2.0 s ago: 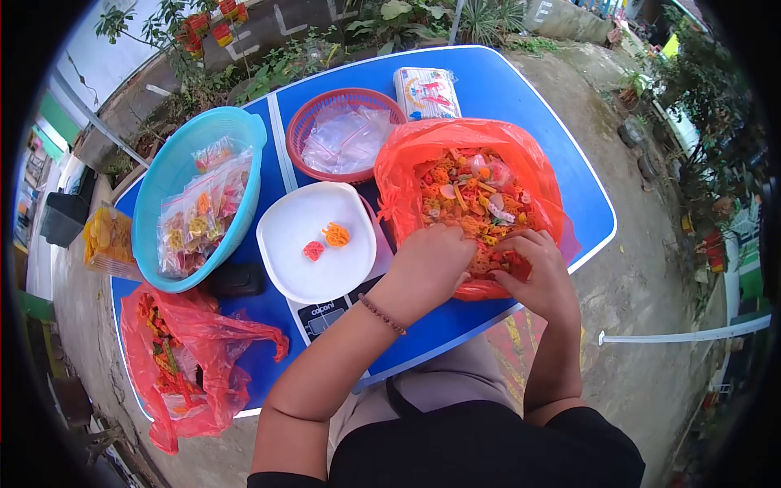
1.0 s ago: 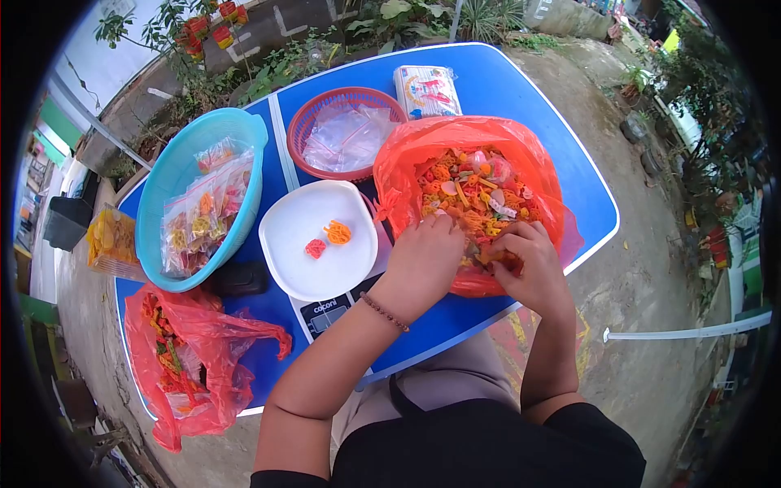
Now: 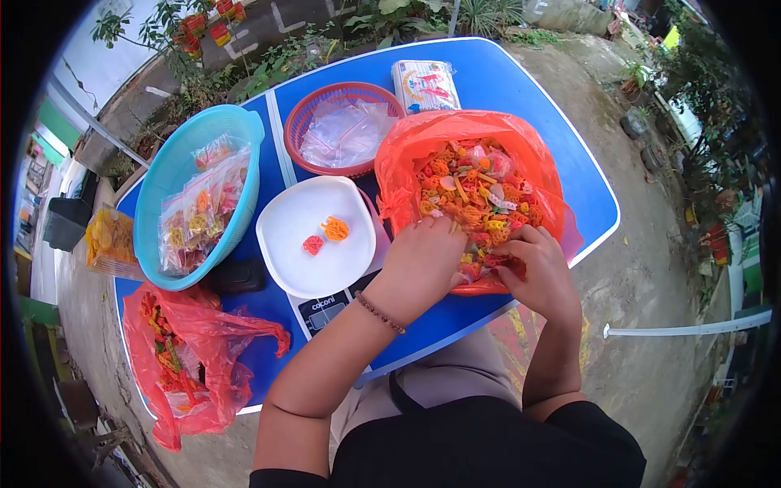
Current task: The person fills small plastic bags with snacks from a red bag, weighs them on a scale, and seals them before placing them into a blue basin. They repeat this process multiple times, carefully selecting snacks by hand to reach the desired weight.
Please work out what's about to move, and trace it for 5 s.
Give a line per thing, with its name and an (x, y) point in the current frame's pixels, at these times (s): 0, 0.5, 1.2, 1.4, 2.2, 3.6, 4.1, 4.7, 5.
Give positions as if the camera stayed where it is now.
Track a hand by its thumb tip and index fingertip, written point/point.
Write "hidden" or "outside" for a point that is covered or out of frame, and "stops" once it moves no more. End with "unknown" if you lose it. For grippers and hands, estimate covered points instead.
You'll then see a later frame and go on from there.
pink-red snack piece: hidden (472, 238) (315, 250) (306, 269) stops
small clear zip bag: hidden hidden hidden hidden (335, 145) (305, 254) (300, 253) (300, 262) (302, 264)
left hand: (457, 275)/(454, 245) (460, 238)/(458, 225) (312, 236)/(311, 227) (309, 231)/(311, 218) (321, 177)/(322, 141) (295, 256)/(294, 240) (293, 256)/(290, 241) (316, 267)/(290, 232) (321, 267)/(298, 233)
right hand: (503, 271)/(501, 253) (489, 241)/(487, 233) (354, 236)/(350, 232) (346, 240)/(336, 232) (354, 150)/(353, 146) (337, 250)/(317, 243) (331, 272)/(305, 268) (329, 285)/(295, 267) (333, 291)/(299, 267)

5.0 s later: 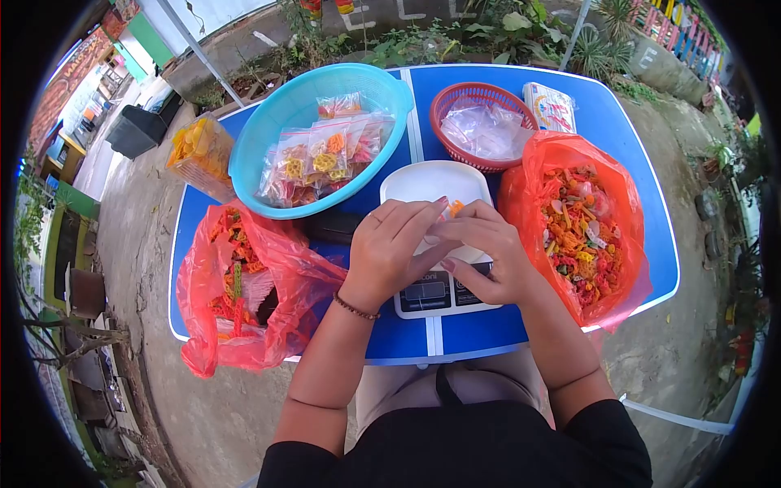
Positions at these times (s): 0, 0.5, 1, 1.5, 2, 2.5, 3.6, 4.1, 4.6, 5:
orange lattice snack piece: (456, 207) (456, 207) (456, 207) (459, 212) (455, 204) (429, 217) hidden (396, 240) (405, 244) (412, 248)
pink-red snack piece: hidden hidden hidden hidden hidden hidden (447, 229) (412, 230) (419, 238) (419, 240)
pink-red snack piece: (449, 236) (449, 236) (449, 236) (449, 236) (449, 236) (449, 236) hidden hidden (460, 209) (431, 230)
small clear zip bag: (433, 232) (435, 225) (436, 219) (423, 213) (427, 219) (429, 217) (436, 223) (416, 218) (427, 225) (429, 226)
left hand: (443, 241)/(444, 202) (437, 241)/(453, 202) (433, 228)/(429, 186) (432, 225)/(415, 179) (438, 231)/(427, 188) (445, 233)/(424, 184) (449, 241)/(439, 195) (442, 226)/(412, 177) (446, 239)/(433, 191) (443, 240)/(432, 190)
right hand: (452, 266)/(434, 233) (447, 278)/(431, 235) (452, 250)/(447, 210) (469, 224)/(465, 205) (468, 222)/(472, 201) (469, 225)/(466, 211) (467, 225)/(464, 217) (453, 239)/(446, 220) (470, 209)/(468, 200) (459, 231)/(456, 218)

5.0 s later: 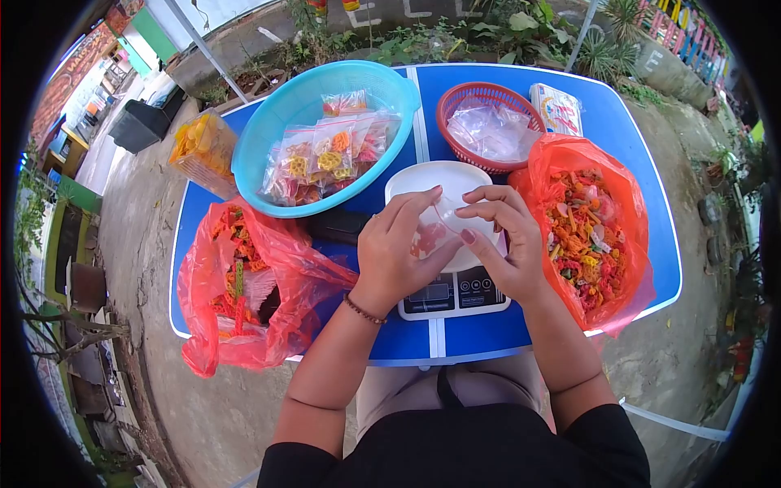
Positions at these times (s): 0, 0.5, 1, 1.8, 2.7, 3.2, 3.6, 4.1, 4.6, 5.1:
orange lattice snack piece: (417, 250) (431, 238) (440, 236) (454, 233) (445, 269) (447, 274) (449, 273) hidden hidden hidden
pink-red snack piece: (425, 242) (444, 228) (443, 225) (442, 220) (438, 253) (440, 261) (443, 262) hidden hidden hidden
pink-red snack piece: (437, 232) (453, 222) (457, 232) (454, 212) (459, 248) (463, 258) (465, 260) hidden hidden hidden
small clear zip bag: (434, 228) (453, 213) (449, 225) (439, 209) (449, 242) (453, 248) stops
left hand: (449, 242)/(439, 191) (450, 245)/(439, 210) (450, 240)/(446, 218) (438, 223)/(429, 195) (439, 231)/(440, 218) (441, 228)/(442, 226) (445, 230)/(443, 230) (450, 239)/(446, 238) (456, 246)/(448, 241) (448, 242)/(441, 238)
right hand: (465, 233)/(462, 220) (472, 225)/(477, 199) (472, 227)/(477, 216) (466, 232)/(466, 215) (470, 225)/(470, 219) (474, 227)/(476, 224) (479, 236)/(479, 229) (470, 241)/(470, 236) stops

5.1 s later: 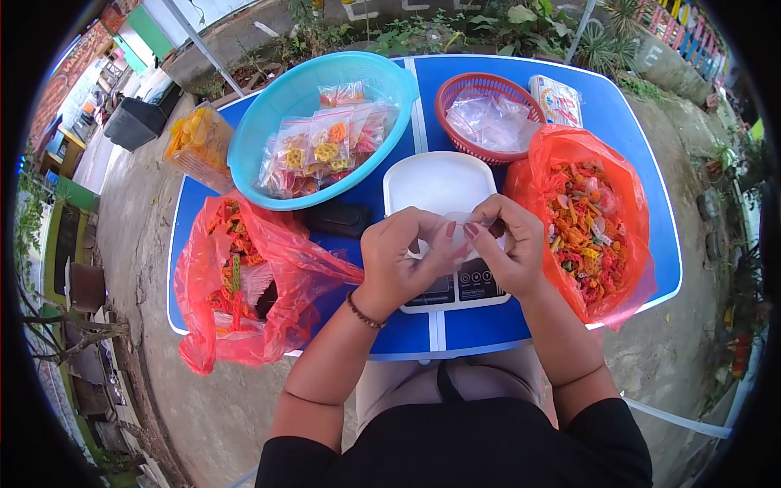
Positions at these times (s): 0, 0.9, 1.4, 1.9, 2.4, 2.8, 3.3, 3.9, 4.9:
small clear zip bag: (456, 238) (445, 214) (413, 162) (306, 144) (320, 130) stops
left hand: (448, 234)/(441, 229) (427, 206)/(417, 182) (391, 192)/(401, 175) (321, 171)/(303, 142) (367, 178)/(348, 141) (500, 260)/(521, 241) (563, 284)/(571, 270) (551, 277)/(544, 264) (552, 281)/(558, 247)
right hand: (472, 232)/(474, 227) (466, 220)/(472, 206) (442, 209)/(433, 164) (327, 169)/(317, 130) (398, 182)/(371, 154) (574, 233)/(572, 207) (606, 290)/(615, 269) (579, 296)/(578, 276) (613, 265)/(611, 251)

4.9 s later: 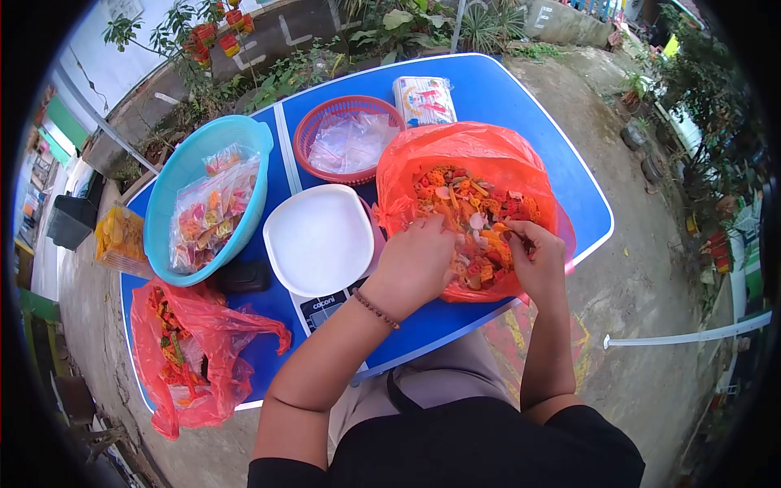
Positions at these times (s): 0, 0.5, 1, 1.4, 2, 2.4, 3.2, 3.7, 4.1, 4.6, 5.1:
left hand: (448, 275)/(444, 240) (459, 247)/(459, 231) (435, 248)/(435, 238) (434, 245)/(434, 234) (431, 240)/(434, 233) (424, 241)/(427, 235) (414, 230)/(413, 224) (408, 223)/(408, 219) (406, 219)/(404, 213) (421, 233)/(422, 220) (406, 230)/(405, 215)
right hand: (513, 237)/(507, 224) (490, 244)/(487, 233) (481, 256)/(474, 234) (494, 245)/(486, 227) (481, 254)/(476, 238) (464, 274)/(466, 252) (448, 231)/(440, 215) (501, 229)/(496, 217) (433, 241)/(423, 229) (478, 235)/(468, 227) (436, 241)/(442, 235)

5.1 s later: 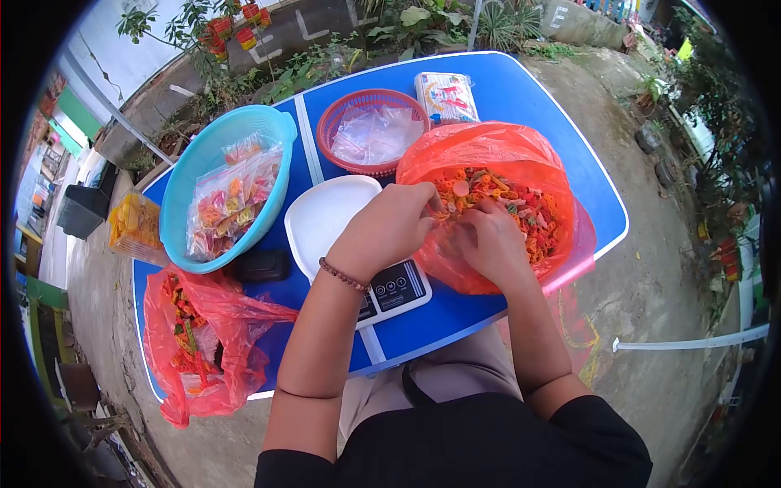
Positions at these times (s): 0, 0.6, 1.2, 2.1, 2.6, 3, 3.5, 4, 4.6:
yellow snack piece: hidden hidden (329, 215) (344, 238) stops
orange-red snack piece: hidden hidden (322, 225) (336, 222) (360, 223) (376, 232) (376, 232) (376, 232) hidden
small clear zip bag: hidden hidden hidden hidden hidden hidden (368, 147) (357, 155) (314, 242)
left hand: (430, 222)/(429, 207) (421, 225)/(419, 212) (314, 217)/(316, 212) (321, 214)/(327, 202) (324, 214)/(331, 200) (342, 202)/(344, 192) (354, 163)/(354, 145) (347, 173)/(345, 145) (296, 225)/(302, 217)
right hand: (457, 234)/(463, 228) (473, 220)/(472, 215) (340, 209)/(338, 207) (363, 223)/(352, 220) (368, 213)/(361, 201) (409, 176)/(405, 170) (394, 150)/(395, 144) (369, 151)/(367, 146) (343, 225)/(339, 221)

